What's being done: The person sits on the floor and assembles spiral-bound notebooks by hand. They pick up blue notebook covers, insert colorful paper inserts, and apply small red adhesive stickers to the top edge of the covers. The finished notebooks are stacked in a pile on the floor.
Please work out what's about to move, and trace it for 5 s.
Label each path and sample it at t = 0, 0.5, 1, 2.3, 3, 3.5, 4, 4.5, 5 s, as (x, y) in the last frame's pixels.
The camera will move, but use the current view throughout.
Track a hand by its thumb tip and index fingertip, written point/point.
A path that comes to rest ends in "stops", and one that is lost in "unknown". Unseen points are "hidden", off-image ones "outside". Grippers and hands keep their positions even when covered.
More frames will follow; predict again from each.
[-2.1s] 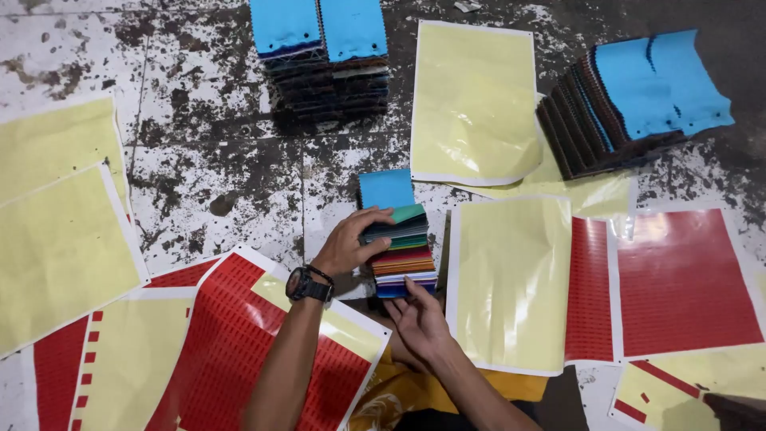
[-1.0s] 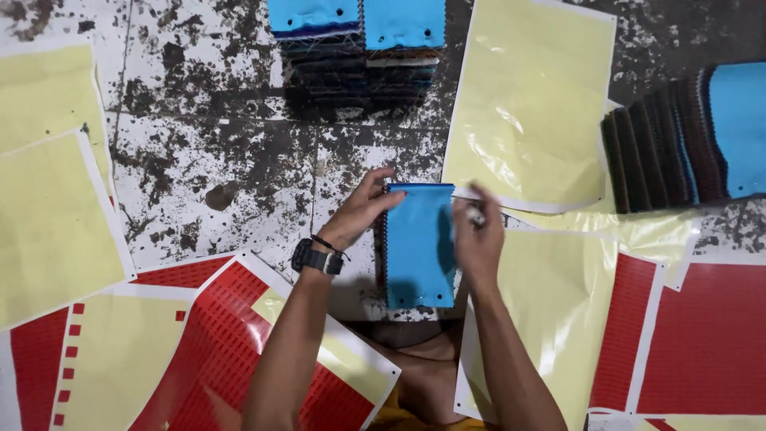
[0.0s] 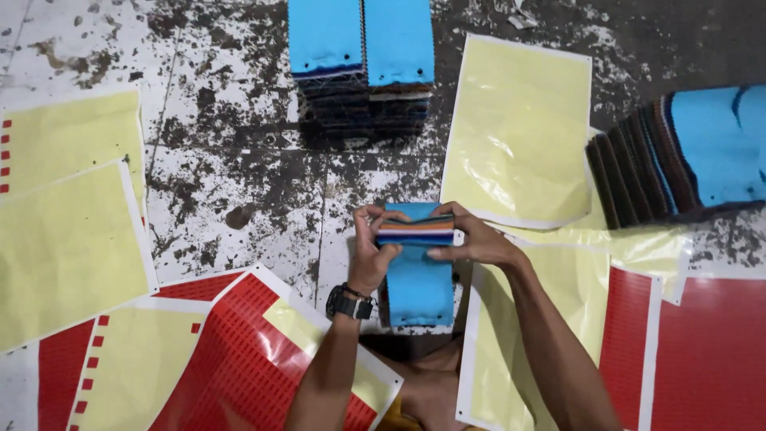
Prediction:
blue-covered swatch booklet bundle: (419, 257) (418, 261) (413, 255) (450, 124) outside outside outside outside outside
left hand: (400, 248)/(378, 213) (439, 293)/(436, 256) (433, 295)/(429, 267) (433, 191)/(417, 159) (389, 49)/(377, 74) (383, 52)/(368, 75) (321, 106)/(313, 106) (274, 5)/outside outside
right hand: (428, 258)/(422, 237) (420, 221)/(425, 221) (425, 237)/(432, 215) (481, 59)/(464, 58) outside outside outside outside outside

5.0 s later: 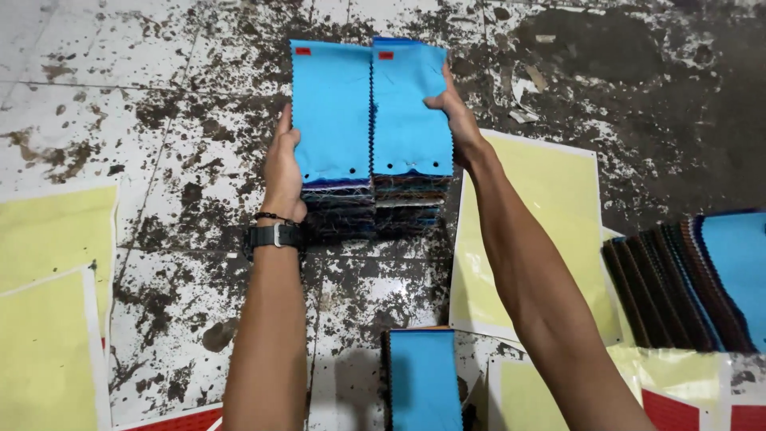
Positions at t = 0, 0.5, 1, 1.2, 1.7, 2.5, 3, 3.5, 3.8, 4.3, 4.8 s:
blue-covered swatch booklet bundle: (410, 110) (411, 143) stops
blue-covered swatch booklet bundle: (423, 382) (423, 382) (423, 382) (420, 374) (413, 385) (437, 396) (437, 396) (437, 396) (437, 396) (437, 396) hidden
blue-covered swatch booklet bundle: (737, 275) (737, 275) (737, 275) (737, 275) (737, 275) (730, 273) (743, 265) (746, 291) (732, 363) outside (439, 413)
left hand: (294, 131)/(285, 104) (267, 142)/(280, 125) (389, 376)/(371, 351) (414, 427)/(388, 398) outside/(378, 398) (747, 339)/(698, 304) outside/(722, 301) outside/(706, 296) outside/(724, 360) outside outside
right hand: (428, 100)/(446, 58) (485, 80)/(469, 77) (455, 389)/(465, 340) (436, 416)/(460, 381) (437, 411)/(458, 375) outside outside outside/(746, 324) outside/(712, 308) (610, 385)/(606, 383) (437, 351)/(429, 340)

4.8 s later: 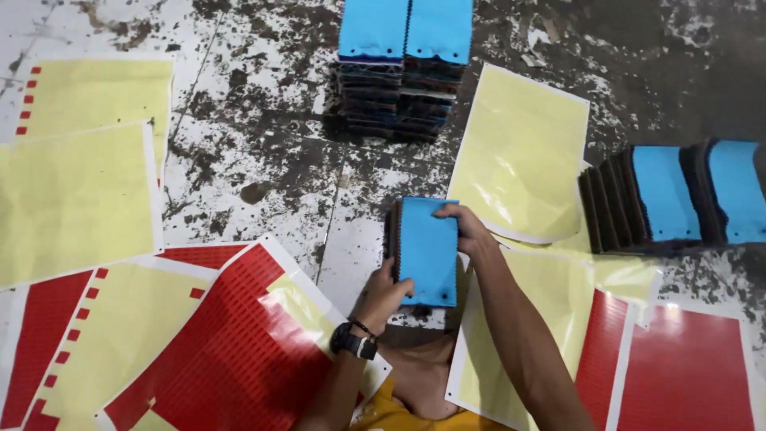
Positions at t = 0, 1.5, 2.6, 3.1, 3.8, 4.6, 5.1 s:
blue-covered swatch booklet bundle: (664, 194) (664, 194) (664, 194) (673, 190) (647, 262) (438, 258) (428, 242)
left hand: (415, 292)/(394, 260) (396, 229)/(382, 213) (622, 238)/(616, 226) (680, 216)/(643, 199) (653, 274)/(622, 250) (444, 294)/(406, 247) (411, 279)/(387, 243)
right hand: (432, 209)/(425, 214) (460, 180)/(466, 176) (688, 237)/(689, 236) (688, 223)/(685, 234) (693, 235)/(650, 235) (443, 198)/(430, 208) (435, 192)/(432, 202)

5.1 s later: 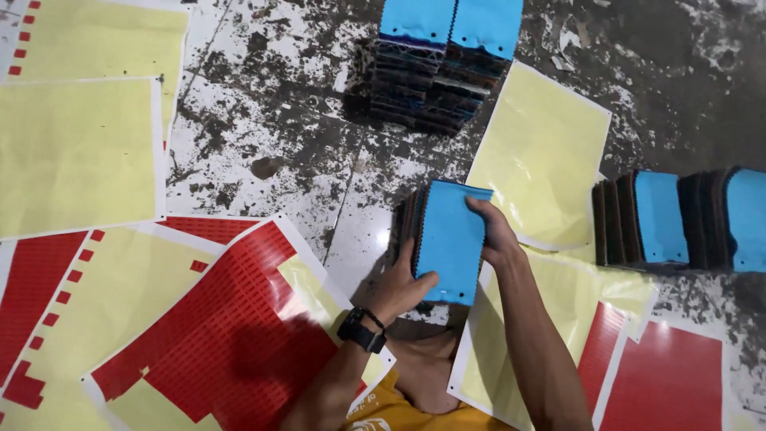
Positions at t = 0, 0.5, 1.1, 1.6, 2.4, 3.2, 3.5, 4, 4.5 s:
blue-covered swatch booklet bundle: (661, 218) (661, 218) (661, 218) (661, 218) (657, 227) (643, 235) (631, 258) (582, 268) (458, 247)
left hand: (439, 280)/(411, 239) (432, 279)/(410, 235) (439, 198)/(428, 186) (497, 206)/(500, 194) (698, 264)/(653, 244) (664, 255)/(641, 250) (647, 286)/(630, 261) (618, 290)/(607, 238) (465, 268)/(429, 213)
right hand: (465, 191)/(455, 200) (462, 183)/(451, 195) (496, 203)/(480, 198) (587, 233)/(590, 225) (683, 265)/(681, 273) (703, 256)/(663, 249) (692, 248)/(646, 244) (624, 246)/(603, 231) (470, 222)/(457, 212)

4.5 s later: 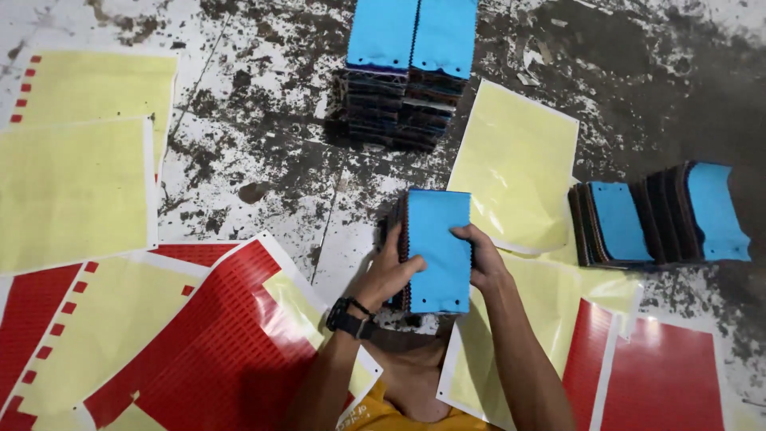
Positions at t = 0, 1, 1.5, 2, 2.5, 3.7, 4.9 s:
blue-covered swatch booklet bundle: (438, 251) (432, 247) (428, 245) (427, 252) (424, 251) (420, 250) (415, 247)
half-used red sticker sheet with yellow backing: (533, 347) (533, 347) (533, 347) (533, 347) (533, 347) (533, 347) (523, 315)
left hand: (439, 266)/(406, 220) (415, 241)/(397, 212) (422, 242)/(404, 206) (399, 204)/(393, 178) (414, 199)/(404, 188) (418, 202)/(391, 205) (545, 388)/(568, 354)
right hand: (443, 226)/(434, 219) (444, 219)/(435, 221) (441, 214)/(453, 205) (498, 215)/(494, 195) (458, 203)/(472, 183) (438, 233)/(458, 201) (584, 419)/(587, 400)

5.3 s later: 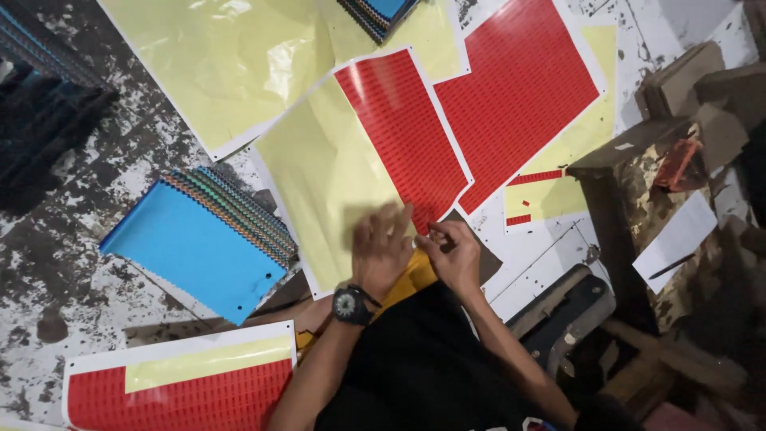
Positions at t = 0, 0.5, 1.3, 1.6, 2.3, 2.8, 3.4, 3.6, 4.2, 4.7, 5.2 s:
half-used red sticker sheet with yellow backing: (359, 168) (363, 167) (371, 169) (371, 168) (372, 172) (375, 172) stops
left hand: (410, 235)/(412, 204) (426, 248)/(419, 232) (423, 243)/(418, 215) (426, 233)/(414, 208) (420, 232)/(400, 196) (422, 234)/(409, 196) (402, 214)/(387, 191) (400, 216)/(381, 191) (364, 214)/(353, 189) (347, 216)/(350, 187) (334, 226)/(338, 203)
right hand: (418, 239)/(431, 225) (425, 248)/(432, 237) (429, 238)/(433, 234) (428, 233)/(435, 223) (423, 225)/(432, 214) (421, 234)/(427, 224) (414, 220)/(421, 219) (415, 219)/(421, 220) (418, 213)/(429, 209) (406, 236)/(415, 231) (417, 206)/(427, 202)

